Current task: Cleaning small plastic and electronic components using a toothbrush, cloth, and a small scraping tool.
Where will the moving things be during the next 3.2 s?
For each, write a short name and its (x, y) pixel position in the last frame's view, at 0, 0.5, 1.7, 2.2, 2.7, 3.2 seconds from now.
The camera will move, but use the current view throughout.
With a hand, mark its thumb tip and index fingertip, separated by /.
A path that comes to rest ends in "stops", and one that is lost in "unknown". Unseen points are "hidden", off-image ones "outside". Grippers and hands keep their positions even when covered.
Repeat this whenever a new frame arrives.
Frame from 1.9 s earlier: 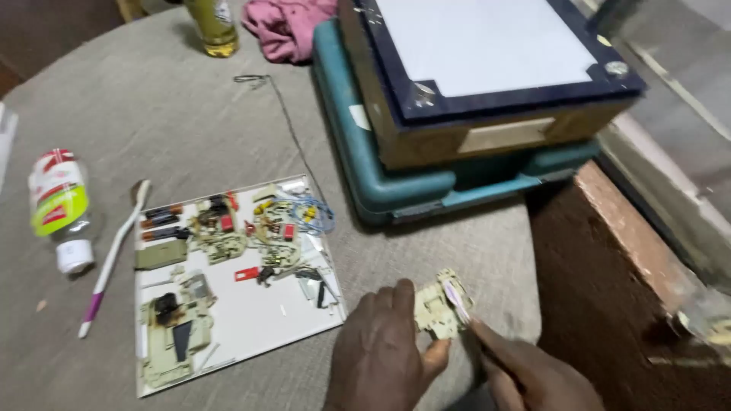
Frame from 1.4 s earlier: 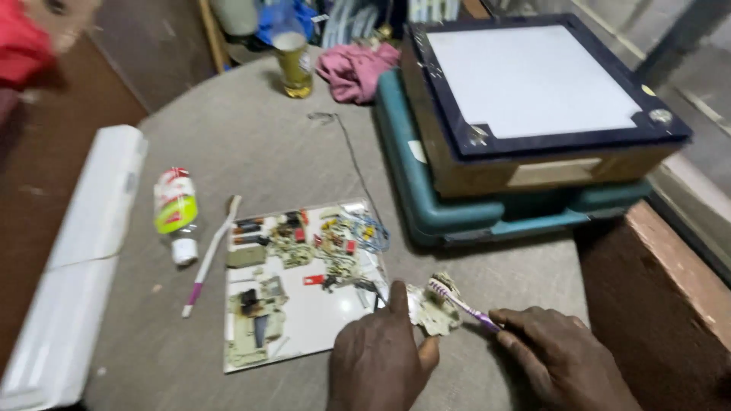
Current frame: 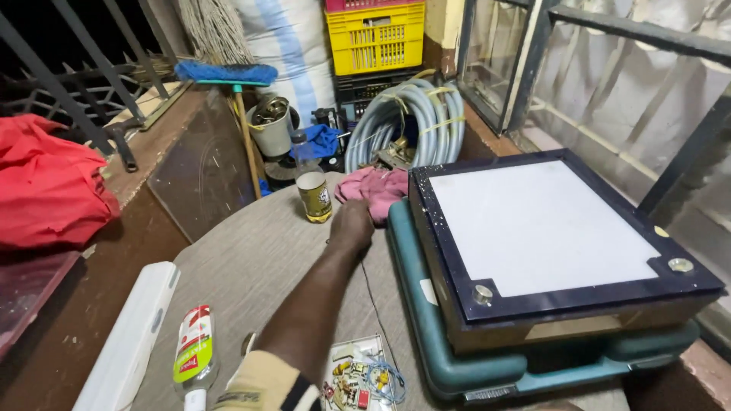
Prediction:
pink cloth: (372, 190) (351, 127) outside outside outside outside
white tray of small parts: (356, 379) (356, 379) (356, 379) (356, 379) outside outside
left hand: (358, 206)/(371, 212) (276, 83)/(282, 71) outside outside outside outside

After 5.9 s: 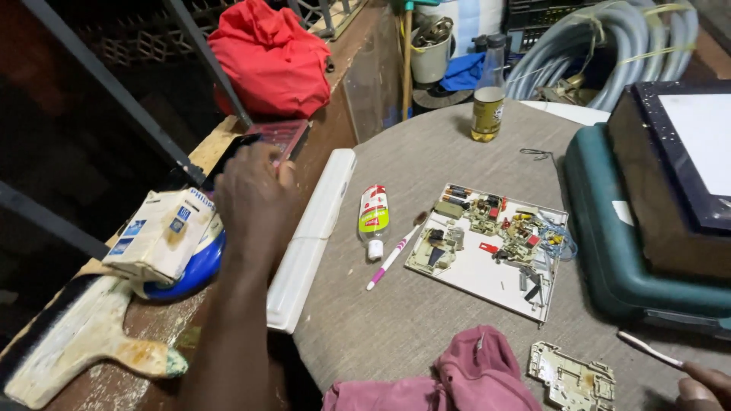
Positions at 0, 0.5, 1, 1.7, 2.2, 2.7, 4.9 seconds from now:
black smartphone: (232, 158) (232, 158) (233, 156) (235, 154) (343, 132) (416, 166) (407, 182)
red screwdriver case with clear lid: (278, 143) (278, 143) (278, 143) (278, 143) (278, 143) (278, 143) (265, 162)
left hand: (287, 167)/(275, 155) (304, 168)/(286, 151) (296, 146)/(282, 126) (260, 162)/(238, 141) (369, 127)/(346, 114) (431, 179)/(404, 158) (265, 150)/(279, 146)

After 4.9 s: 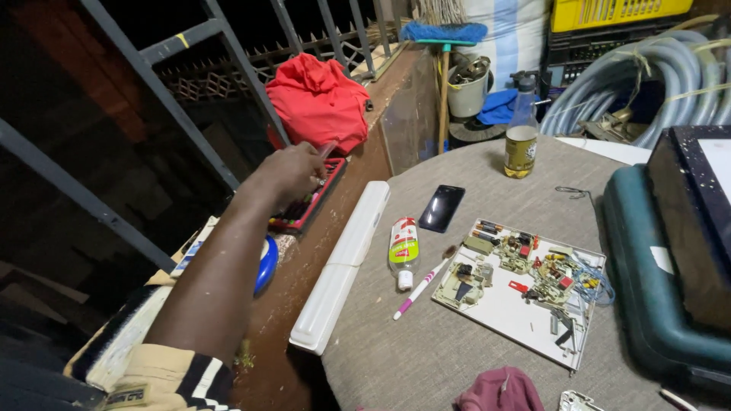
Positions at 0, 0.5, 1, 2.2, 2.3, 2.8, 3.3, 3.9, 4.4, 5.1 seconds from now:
red screwdriver case with clear lid: (311, 194) (282, 199) (257, 204) (222, 206) (220, 208) (223, 211) (222, 213) (208, 210) (205, 205) (209, 210)
left hand: (311, 182)/(323, 179) (306, 186)/(325, 175) (302, 177)/(323, 153) (298, 178)/(322, 149) (296, 176)/(322, 143) (298, 176)/(323, 147) (305, 179)/(321, 151) (292, 175)/(312, 156) (294, 177)/(304, 171) (296, 178)/(306, 172)

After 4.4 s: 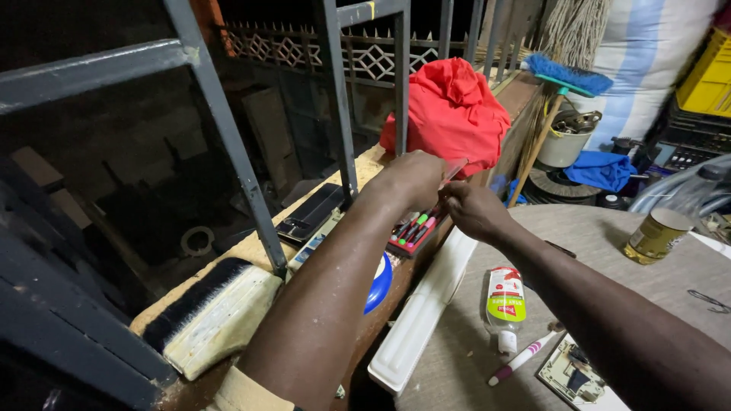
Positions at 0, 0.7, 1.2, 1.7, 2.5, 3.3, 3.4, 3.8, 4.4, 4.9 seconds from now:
red screwdriver case with clear lid: (416, 229) (415, 231) (411, 230) (409, 235) (414, 231) (405, 237) (405, 237) (444, 199) (438, 218) (447, 190)
left hand: (426, 194)/(435, 190) (428, 196)/(436, 190) (427, 195)/(431, 192) (424, 193)/(440, 187) (426, 194)/(428, 200) (433, 198)/(427, 199) (430, 199)/(426, 201) (426, 194)/(428, 199) (431, 197)/(458, 178) (443, 221)/(429, 216)
right hand: (452, 201)/(438, 202) (448, 200)/(447, 206) (429, 207)/(436, 211) (424, 208)/(433, 214) (425, 210)/(428, 216) (414, 215)/(425, 219) (412, 217)/(429, 224) (404, 232)/(415, 251) (438, 253)/(410, 250) outside

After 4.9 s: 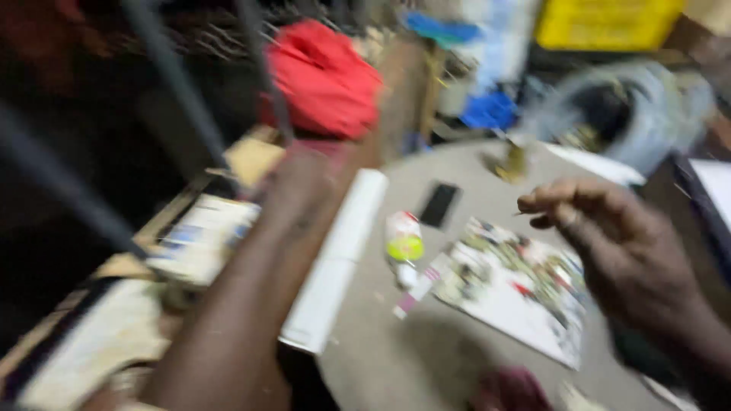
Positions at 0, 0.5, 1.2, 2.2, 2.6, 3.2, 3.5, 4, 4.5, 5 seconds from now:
beige plastic breaker casing: (577, 400) (577, 400) (577, 400) (577, 400) (577, 400) outside outside outside outside outside
pink cloth: (508, 392) (508, 392) outside outside (479, 407) (465, 394) (462, 390) (456, 391) stops
red screwdriver case with clear lid: (318, 166) (363, 210) (363, 210) (363, 210) (363, 210) (363, 210) (363, 210) hidden hidden hidden
small thin metal scraping tool: (525, 212) outside outside outside outside outside outside outside outside outside
left hand: (323, 196)/(313, 194) (521, 353)/(526, 338) (539, 398)/(555, 403) outside outside outside outside outside/(599, 386) outside/(588, 376) outside/(591, 385)
right hand: (558, 215)/(541, 204) outside outside outside outside outside outside outside outside outside

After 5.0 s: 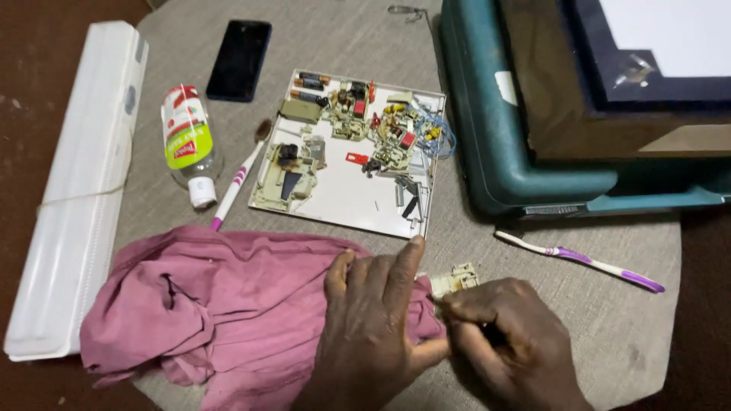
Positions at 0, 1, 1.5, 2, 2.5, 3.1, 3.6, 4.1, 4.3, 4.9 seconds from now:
beige plastic breaker casing: (450, 285) (453, 300) (451, 291) (454, 287) (452, 283) (450, 306) (450, 306) (448, 299) (450, 300) (453, 292)
pink cloth: (240, 314) (241, 324) (242, 325) (242, 325) (233, 326) (234, 323) (227, 325) (232, 321) stops
small thin metal scraping tool: (440, 303) hidden hidden hidden hidden (464, 329) (442, 347) hidden hidden hidden
left hand: (460, 342)/(418, 243) (464, 336)/(402, 262) (456, 335)/(403, 265) (462, 342)/(404, 264) (454, 342)/(405, 267) (453, 380)/(423, 344) (412, 343)/(411, 340) (417, 324)/(417, 316) (426, 327)/(416, 309) (439, 342)/(408, 275)
right hand: (449, 315)/(452, 317) (473, 315)/(483, 288) (463, 309)/(466, 289) (460, 308)/(459, 286) (454, 317)/(452, 288) (468, 339)/(486, 323) (464, 367)/(460, 359) (453, 337)/(448, 330) (475, 345)/(471, 334) (451, 337)/(443, 328)

